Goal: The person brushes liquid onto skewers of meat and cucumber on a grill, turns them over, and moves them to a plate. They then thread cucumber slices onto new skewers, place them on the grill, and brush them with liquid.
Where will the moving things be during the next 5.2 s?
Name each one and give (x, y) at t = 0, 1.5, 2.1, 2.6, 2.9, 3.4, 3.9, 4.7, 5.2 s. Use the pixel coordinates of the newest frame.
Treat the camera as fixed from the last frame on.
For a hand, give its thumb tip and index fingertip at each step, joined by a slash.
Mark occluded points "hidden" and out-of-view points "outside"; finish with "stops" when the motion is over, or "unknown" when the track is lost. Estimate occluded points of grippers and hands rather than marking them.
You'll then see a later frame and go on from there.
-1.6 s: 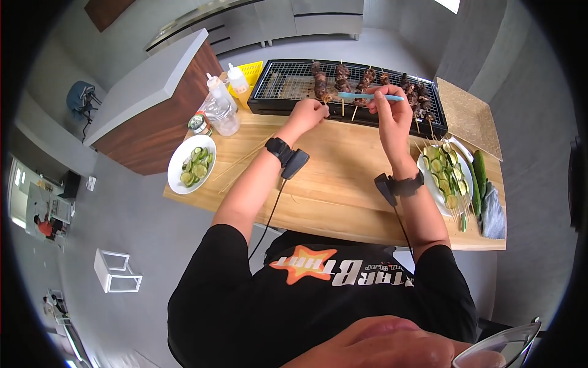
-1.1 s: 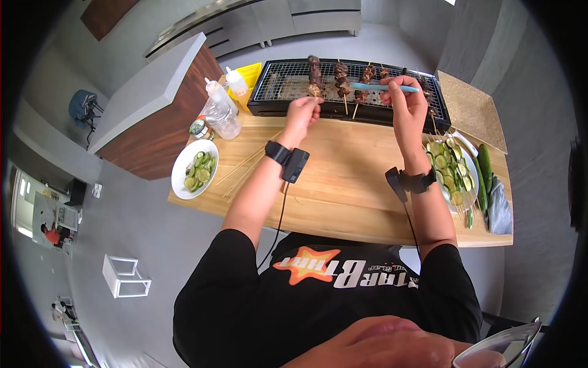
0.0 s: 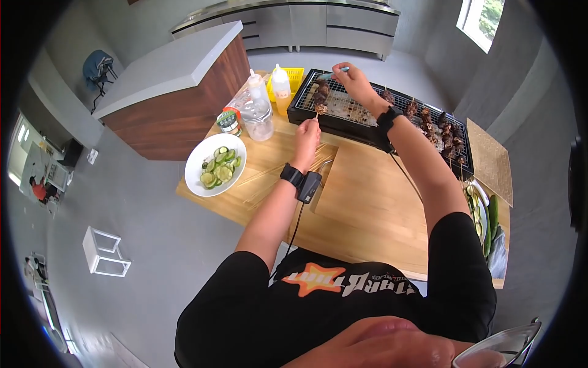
light blue basting brush: (334, 73) (426, 103) (473, 114) (471, 115) (458, 114) (396, 88) (375, 111) (360, 111) (422, 105)
meat skewer: (391, 110) (391, 110) (391, 110) (390, 108) (363, 101) (363, 103) (362, 103) (355, 99) (351, 100)
left hand: (316, 119)/(316, 129) (311, 111)/(312, 120) (330, 111)/(322, 112) (389, 134)/(389, 139) (346, 123)/(348, 124) (347, 124)/(348, 128) (343, 121)/(347, 127) (339, 119)/(337, 121) (340, 123)/(329, 118)
right hand: (336, 69)/(336, 67) (453, 112)/(436, 101) (491, 123)/(477, 112) (482, 122)/(474, 111) (467, 118)/(460, 109) (402, 86)/(399, 84) (382, 110)/(380, 107) (365, 110)/(364, 107) (425, 103)/(425, 100)

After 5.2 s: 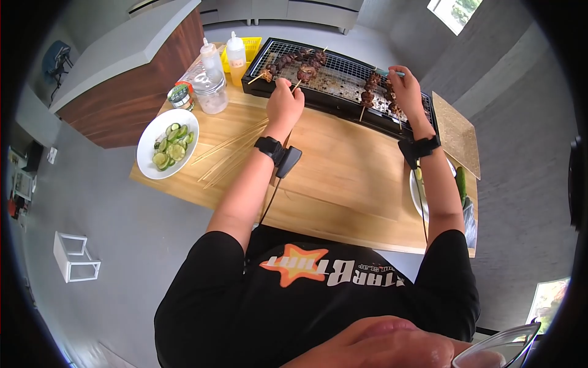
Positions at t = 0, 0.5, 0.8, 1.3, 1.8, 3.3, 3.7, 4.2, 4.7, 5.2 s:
light blue basting brush: (389, 74) (404, 123) (425, 142) (419, 145) (412, 145) (433, 148) (426, 146) (404, 123) (374, 76) (369, 84)
meat skewer: (370, 90) (370, 90) (374, 89) (362, 82) (343, 75) (326, 71) stops
meat skewer: (391, 97) (391, 97) (391, 97) (391, 97) (391, 97) (374, 79) (345, 77) stops
left hand: (298, 90)/(287, 85) (318, 89)/(307, 87) (372, 116)/(357, 116) (357, 97)/(350, 105) (334, 93)/(328, 101) (382, 104)/(380, 116) (347, 102)/(345, 115) (342, 102)/(339, 112) stops
right hand: (392, 71)/(392, 70) (413, 130)/(409, 122) (437, 154)/(431, 142) (434, 155)/(425, 147) (427, 155)/(418, 147) (441, 163)/(439, 150) (437, 161)/(432, 148) (416, 131)/(409, 122) (381, 72)/(376, 71) (384, 79)/(379, 80)

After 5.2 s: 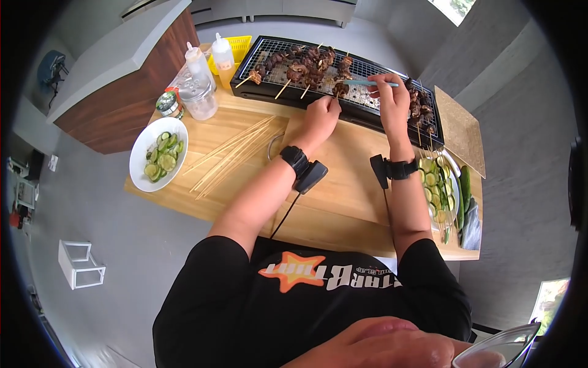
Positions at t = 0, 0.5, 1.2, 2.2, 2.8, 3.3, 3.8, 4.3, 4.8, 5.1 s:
light blue basting brush: (366, 83) (375, 74) (413, 75) (455, 159) (397, 139) (472, 149) (443, 140) (411, 133) (382, 177) (374, 182)
meat skewer: (414, 105) (414, 105) (414, 105) (414, 104) (372, 88) stops
meat skewer: (426, 110) (426, 110) (426, 110) (426, 110) (426, 110) (425, 107) (422, 102) (394, 99) stops
left hand: (336, 101)/(335, 111) (338, 100)/(333, 106) (338, 97)/(330, 103) (338, 102)/(328, 99) (339, 102)/(329, 98) (338, 102)/(329, 99) (339, 102)/(329, 98) (339, 102)/(330, 100) (339, 98)/(333, 107) (340, 100)/(339, 110)
right hand: (382, 77)/(376, 78) (383, 75)/(380, 72) (423, 76)/(417, 72) (417, 134)/(425, 138) (372, 113)/(374, 125) (426, 125)/(440, 127) (428, 125)/(432, 129) (396, 123)/(399, 134) (375, 201)/(378, 192) (372, 204)/(378, 190)

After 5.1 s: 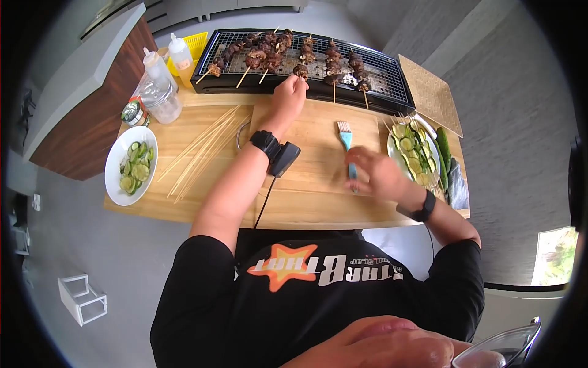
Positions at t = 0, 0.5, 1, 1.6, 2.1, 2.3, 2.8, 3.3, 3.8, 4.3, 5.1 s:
meat skewer: (305, 57) (311, 58) (314, 59) (313, 62) (424, 71) (438, 91) (434, 103) (437, 104) (438, 104) (438, 106) hidden
meat skewer: (333, 64) (333, 64) (333, 64) (332, 61) (435, 75) (448, 93) (439, 105) (443, 106) (443, 106) (443, 109) hidden
meat skewer: (359, 72) (360, 71) (353, 69) (354, 66) (451, 79) (461, 93) (445, 106) (451, 106) (449, 108) (449, 110) hidden
left hand: (302, 79)/(302, 89) (317, 85)/(316, 95) (327, 92)/(324, 99) (309, 79)/(307, 91) (317, 83)/(308, 92) (318, 84)/(310, 92) (318, 85)/(308, 94) (319, 87)/(309, 96) (320, 88)/(310, 95) (304, 67)/(296, 71) (218, 72)/(213, 75)
right hand: (351, 176)/(354, 160) (364, 96)/(356, 99) (335, 94)/(328, 95) (333, 89)/(327, 92) (433, 97)/(431, 101) (446, 112)/(446, 118) (452, 125)/(451, 134) (454, 123)/(456, 130) (456, 125)/(455, 129) (456, 127)/(457, 131) (393, 196)/(389, 201)

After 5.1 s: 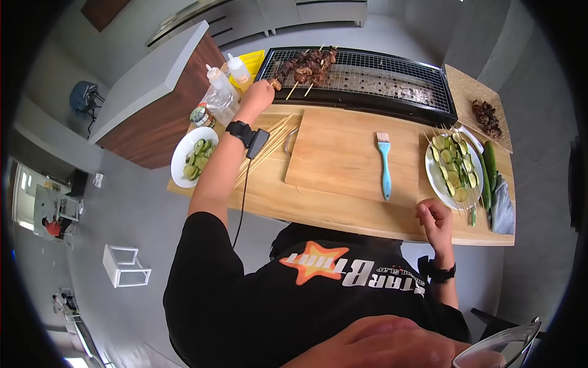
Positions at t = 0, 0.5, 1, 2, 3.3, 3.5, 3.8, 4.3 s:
meat skewer with a golden end piece: (286, 71) (293, 71) (298, 71) (299, 72) (294, 73) (311, 72) (389, 54) (467, 101)
meat skewer: (306, 68) (308, 67) (312, 67) (312, 67) (307, 66) (322, 61) (401, 44) (475, 98)
meat skewer: (322, 67) (322, 67) (325, 68) (336, 68) (330, 66) (344, 64) (425, 51) (488, 100)
left hand: (271, 86)/(267, 89) (294, 87)/(298, 94) (315, 89)/(321, 96) (324, 88)/(334, 94) (310, 89)/(318, 95) (315, 91)/(323, 99) (324, 95)/(330, 103) (327, 97)/(332, 105)
right hand: (420, 206)/(417, 212) (407, 210)/(406, 214) (408, 210)/(406, 214) (398, 183)/(394, 187) (321, 89)/(319, 99) (345, 85)/(339, 93) (429, 80)/(423, 84) (484, 124)/(482, 131)

